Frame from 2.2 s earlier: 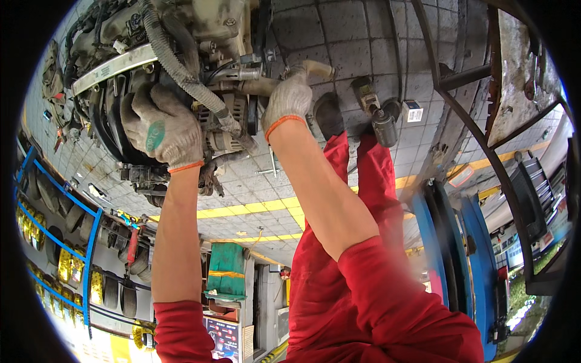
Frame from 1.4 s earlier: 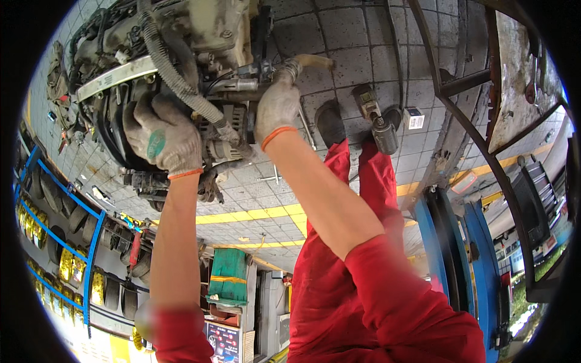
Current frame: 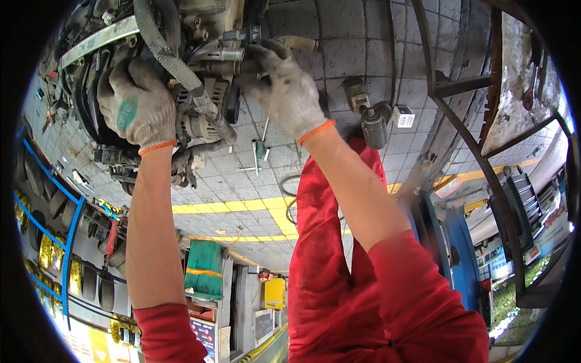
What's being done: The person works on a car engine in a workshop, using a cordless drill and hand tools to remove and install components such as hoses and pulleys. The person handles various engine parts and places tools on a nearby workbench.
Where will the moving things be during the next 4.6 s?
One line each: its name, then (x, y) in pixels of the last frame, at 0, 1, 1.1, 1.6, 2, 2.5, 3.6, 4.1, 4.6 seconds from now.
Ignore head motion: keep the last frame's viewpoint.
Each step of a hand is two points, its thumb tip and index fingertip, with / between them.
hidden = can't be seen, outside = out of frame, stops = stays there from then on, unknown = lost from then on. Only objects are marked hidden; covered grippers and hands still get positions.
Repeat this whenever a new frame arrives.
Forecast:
rubber coolant hose with tan pipe end: (265, 53) (270, 52) (265, 56) (262, 59) (250, 49) (244, 48) (265, 53) (268, 51) (266, 48)
grey corrugated wiring harness: (170, 60) (170, 60) (170, 60) (170, 60) (170, 60) (170, 60) (169, 78) (154, 56) (140, 51)
left hand: (138, 59)/(121, 61) (135, 63)/(118, 66) (136, 59)/(119, 62) (139, 54)/(123, 54) (129, 71)/(109, 73) (143, 125)/(123, 120) (216, 112)/(203, 111) (221, 96)/(203, 92) (204, 83)/(191, 80)
right hand: (242, 83)/(255, 51) (240, 72)/(268, 61) (249, 75)/(279, 52) (261, 80)/(276, 38) (256, 69)/(255, 36) (233, 66)/(235, 34) (214, 58)/(221, 45) (220, 49)/(211, 44) (234, 59)/(227, 39)

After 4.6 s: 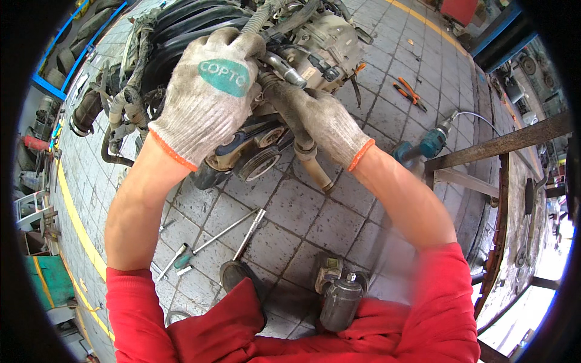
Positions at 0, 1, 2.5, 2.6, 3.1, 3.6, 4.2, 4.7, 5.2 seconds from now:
rubber coolant hose with tan pipe end: (301, 134) (300, 138) (292, 120) (296, 113) (281, 110) (285, 107) (299, 146) (287, 160) (292, 150)
left hand: (248, 84)/(247, 68) (241, 77)/(246, 62) (248, 79)/(248, 57) (244, 76)/(244, 54) (244, 72)/(249, 60) (232, 71)/(250, 44) (244, 76)/(242, 63) (246, 71)/(252, 49) unknown
right hand: (276, 111)/(283, 101) (274, 91)/(269, 93) (279, 122)/(274, 103) (277, 127)/(275, 102) (268, 119)/(287, 117) (272, 123)/(264, 116) (260, 125)/(261, 111) (253, 117)/(259, 111) (263, 108)/(264, 96)

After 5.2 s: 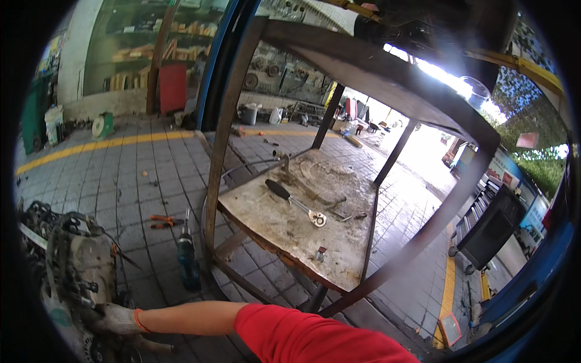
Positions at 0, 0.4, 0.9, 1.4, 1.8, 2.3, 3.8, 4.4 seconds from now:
rubber coolant hose with tan pipe end: (132, 338) (129, 337) (133, 337) (134, 337) (134, 338) (134, 338) (109, 317) (105, 319)
right hand: (96, 326)/(91, 316) (93, 324)/(88, 315) (96, 324)/(93, 317) (99, 321)/(90, 318) (97, 318)/(91, 317) (98, 321)/(91, 317) (111, 339)/(103, 316) (106, 332)/(106, 314)

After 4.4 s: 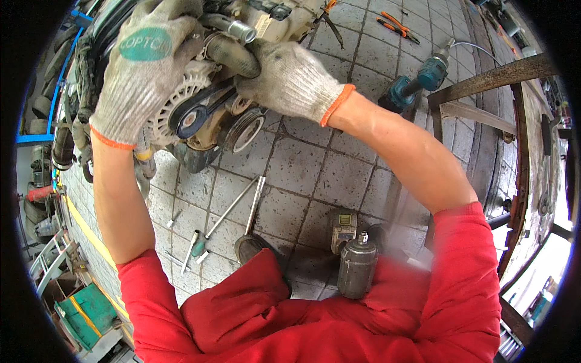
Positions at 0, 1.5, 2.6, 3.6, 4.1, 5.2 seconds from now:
rubber coolant hose with tan pipe end: (252, 69) (290, 90) (290, 90) (290, 90) (272, 87) (283, 60)
teal cordless drill: (421, 82) (421, 82) (421, 82) (428, 81) (476, 24) outside
grey corrugated wiring harness: hidden outside outside outside (147, 92) (147, 92)
left hand: (186, 39)/(185, 26) (172, 44)/(181, 27) (177, 40)/(182, 22) (156, 47)/(167, 21) (272, 133)/(250, 94) (276, 68)/(234, 51)
right hand: (237, 87)/(257, 64) (330, 113)/(322, 104) (370, 103)/(376, 94) (408, 71)/(418, 79) (484, 3)/(456, 7) unknown

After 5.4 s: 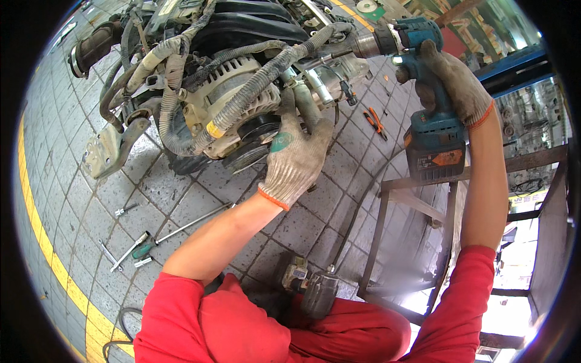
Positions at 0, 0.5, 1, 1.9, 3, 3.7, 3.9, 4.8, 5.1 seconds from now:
teal cordless drill: (428, 86) (422, 84) (417, 66) (411, 71) (406, 71) (405, 69) stops
left hand: (324, 128)/(293, 93) (316, 132)/(303, 96) (302, 131)/(303, 106) (293, 130)/(307, 104) (291, 128)/(310, 103) (297, 133)/(307, 106) (296, 131)/(310, 103) (311, 138)/(314, 106) (314, 139)/(312, 111)
right hand: (429, 43)/(408, 79) (425, 43)/(406, 76) (418, 36)/(402, 58) (411, 32)/(400, 60) (414, 38)/(393, 57) (412, 38)/(394, 60) (409, 41)/(393, 65) (414, 44)/(396, 61) (417, 47)/(397, 64)

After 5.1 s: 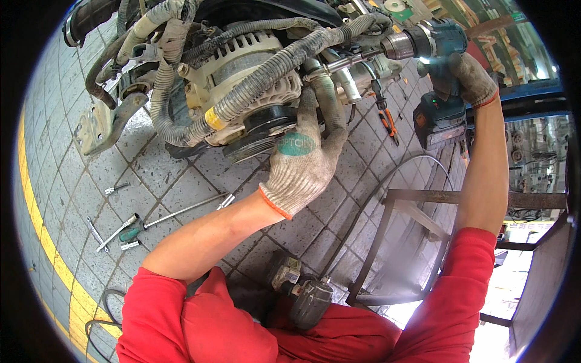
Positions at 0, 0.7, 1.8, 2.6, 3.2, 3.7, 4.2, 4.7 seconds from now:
rubber coolant hose with tan pipe end: (334, 116) (332, 116) (331, 120) (321, 148) (309, 140) (336, 147) (300, 136) (271, 113)
teal cordless drill: (442, 77) (442, 77) (466, 96) (454, 171) (434, 194) (428, 183) (428, 180) (375, 157)
left hand: (328, 138)/(330, 105) (337, 137)/(334, 95) (337, 141)/(324, 113) (336, 91)/(329, 99) (324, 111)/(315, 112) (342, 142)/(330, 132) (321, 128)/(311, 142) (279, 126)/(279, 104)
right hand: (459, 59)/(429, 70) (461, 64)/(426, 72) (492, 91)/(457, 85) (477, 186)/(447, 151) (484, 174)/(463, 153) (469, 167)/(443, 155) (462, 167)/(436, 153) (376, 154)/(374, 152)

